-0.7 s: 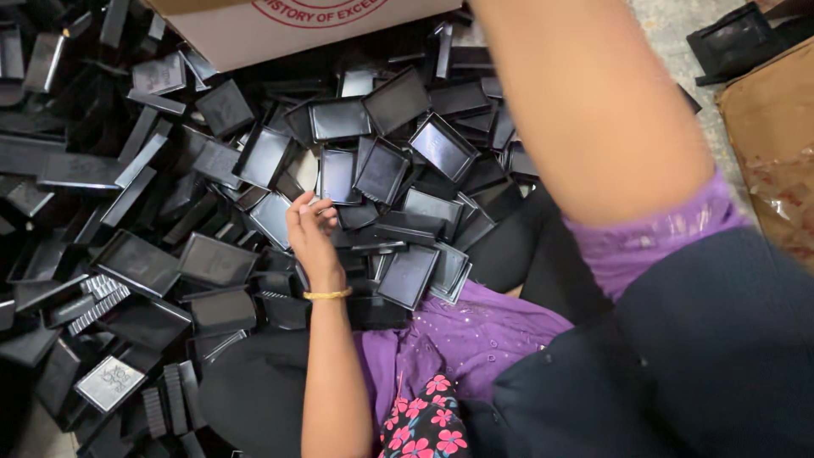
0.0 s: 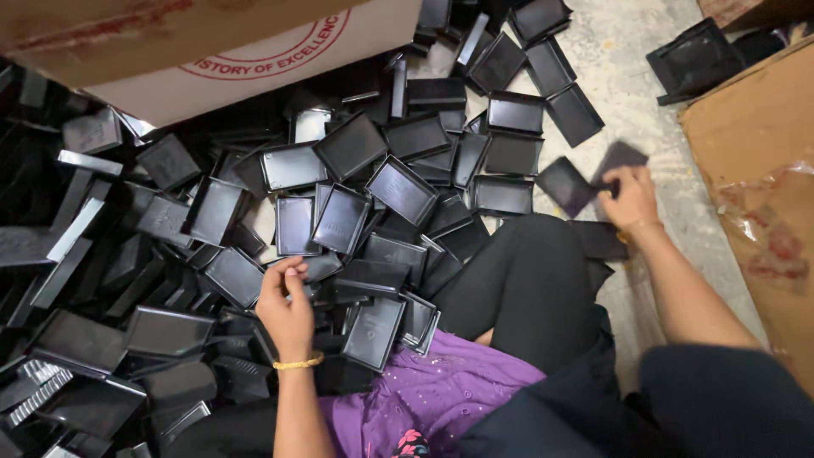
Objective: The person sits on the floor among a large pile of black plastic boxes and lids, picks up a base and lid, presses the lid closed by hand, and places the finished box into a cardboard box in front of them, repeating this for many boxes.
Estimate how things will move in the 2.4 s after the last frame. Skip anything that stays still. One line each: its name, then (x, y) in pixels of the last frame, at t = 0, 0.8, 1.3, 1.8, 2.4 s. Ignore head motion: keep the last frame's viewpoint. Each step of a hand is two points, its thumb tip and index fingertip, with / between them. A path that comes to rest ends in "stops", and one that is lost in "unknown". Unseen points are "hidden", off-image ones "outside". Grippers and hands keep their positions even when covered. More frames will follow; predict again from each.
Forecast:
black plastic tray: (567, 186) (489, 178) stops
black plastic tray: (619, 165) (564, 195) stops
black ribbed plastic box half: (598, 239) (614, 206) (627, 179) (357, 266) (358, 268)
glossy black plastic box half: (373, 276) (373, 276) (389, 261) (300, 279) (335, 296)
left hand: (292, 267)/(298, 259) (300, 252)/(308, 245) (374, 259)/(364, 240) (265, 273)/(284, 232) (302, 265)/(331, 235)
right hand: (597, 183)/(610, 172) (591, 243)/(574, 194) (597, 219)/(640, 162) (365, 316)/(369, 249) (367, 290)/(358, 261)

